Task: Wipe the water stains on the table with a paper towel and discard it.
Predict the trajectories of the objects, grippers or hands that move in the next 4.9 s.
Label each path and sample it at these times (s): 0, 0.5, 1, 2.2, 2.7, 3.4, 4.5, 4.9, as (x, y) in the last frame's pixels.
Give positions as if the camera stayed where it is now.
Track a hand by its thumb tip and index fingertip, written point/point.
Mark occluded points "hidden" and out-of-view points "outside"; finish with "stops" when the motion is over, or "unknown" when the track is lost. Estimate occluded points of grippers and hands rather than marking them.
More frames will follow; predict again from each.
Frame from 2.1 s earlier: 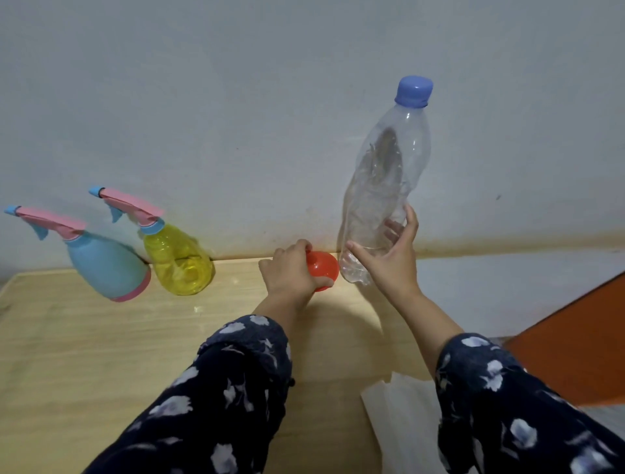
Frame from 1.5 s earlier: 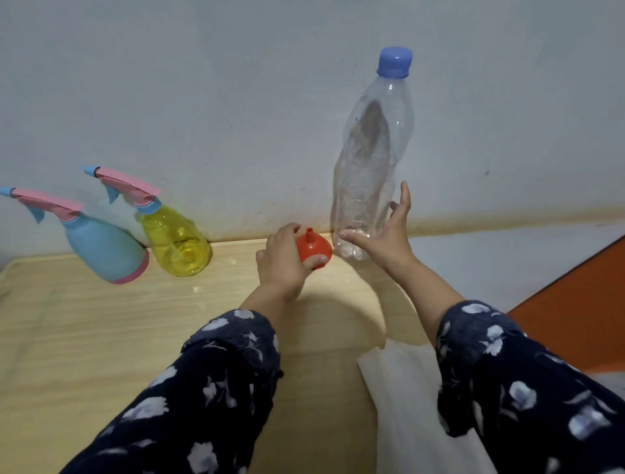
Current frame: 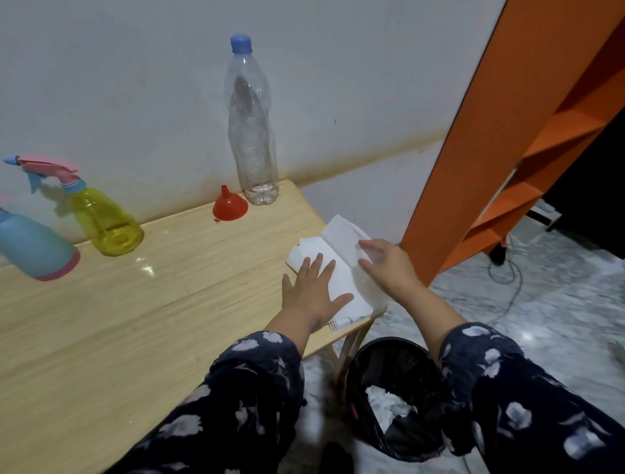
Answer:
white paper towel: (350, 262) (369, 232) (303, 239) (75, 324) (74, 328) (73, 319) (54, 374) (54, 428)
left hand: (349, 292)/(330, 258) (352, 293)/(331, 260) (275, 211)/(265, 214) (26, 338)/(24, 312) (45, 320)/(31, 298) (42, 323)/(31, 292) (6, 421)/(24, 371) outside/(13, 428)
right hand: (367, 260)/(360, 244) (396, 222)/(399, 189) (288, 193)/(283, 150) (90, 315)/(101, 295) (62, 322)/(77, 289) (68, 307)/(73, 280) (66, 377)/(69, 350) (69, 438)/(78, 405)

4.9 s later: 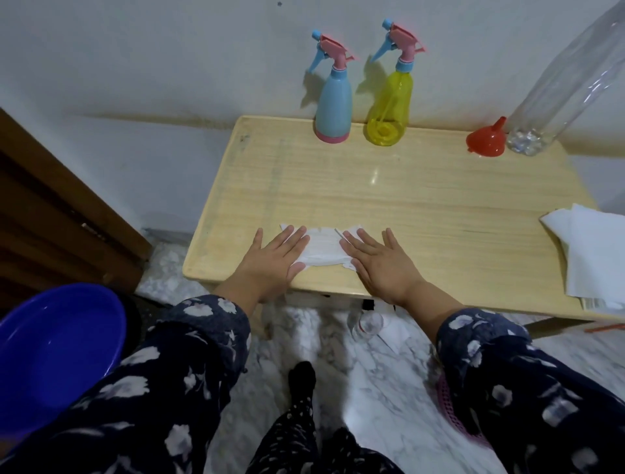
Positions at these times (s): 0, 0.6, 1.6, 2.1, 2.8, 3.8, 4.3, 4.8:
white paper towel: (323, 247) (339, 297) (385, 154) (387, 156) (390, 181) (387, 184) (393, 209) (403, 263)
left hand: (303, 258)/(305, 232) (315, 301)/(317, 278) (367, 158)/(368, 141) (368, 167)/(361, 163) (366, 190)/(369, 172) (379, 201)/(373, 176) (368, 213)/(373, 203) (372, 276)/(376, 252)
right hand: (356, 259)/(343, 241) (372, 309)/(358, 287) (412, 159)/(402, 151) (413, 160)/(405, 153) (421, 188)/(409, 178) (408, 198)/(399, 180) (422, 216)/(411, 207) (443, 275)/(423, 261)

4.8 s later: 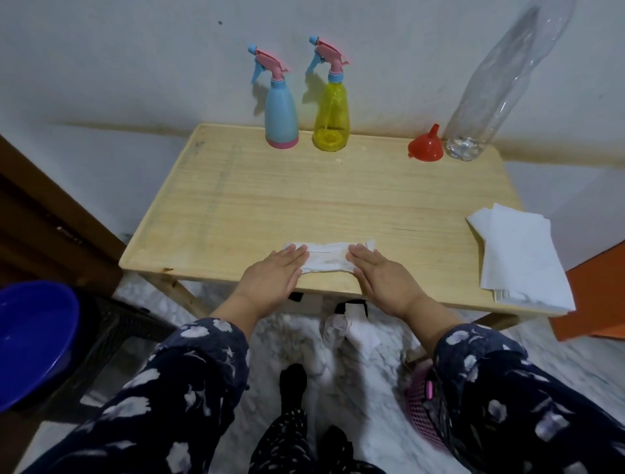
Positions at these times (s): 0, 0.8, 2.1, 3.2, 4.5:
white paper towel: (327, 257) (348, 243) (379, 164) (374, 277) (559, 404)
left hand: (298, 269)/(306, 247) (315, 259)/(318, 246) (359, 171)/(362, 159) (343, 284)/(353, 262) (549, 415)/(545, 393)
right hand: (355, 266)/(350, 256) (374, 263)/(374, 249) (402, 173)/(395, 162) (405, 295)/(401, 272) (583, 430)/(575, 415)

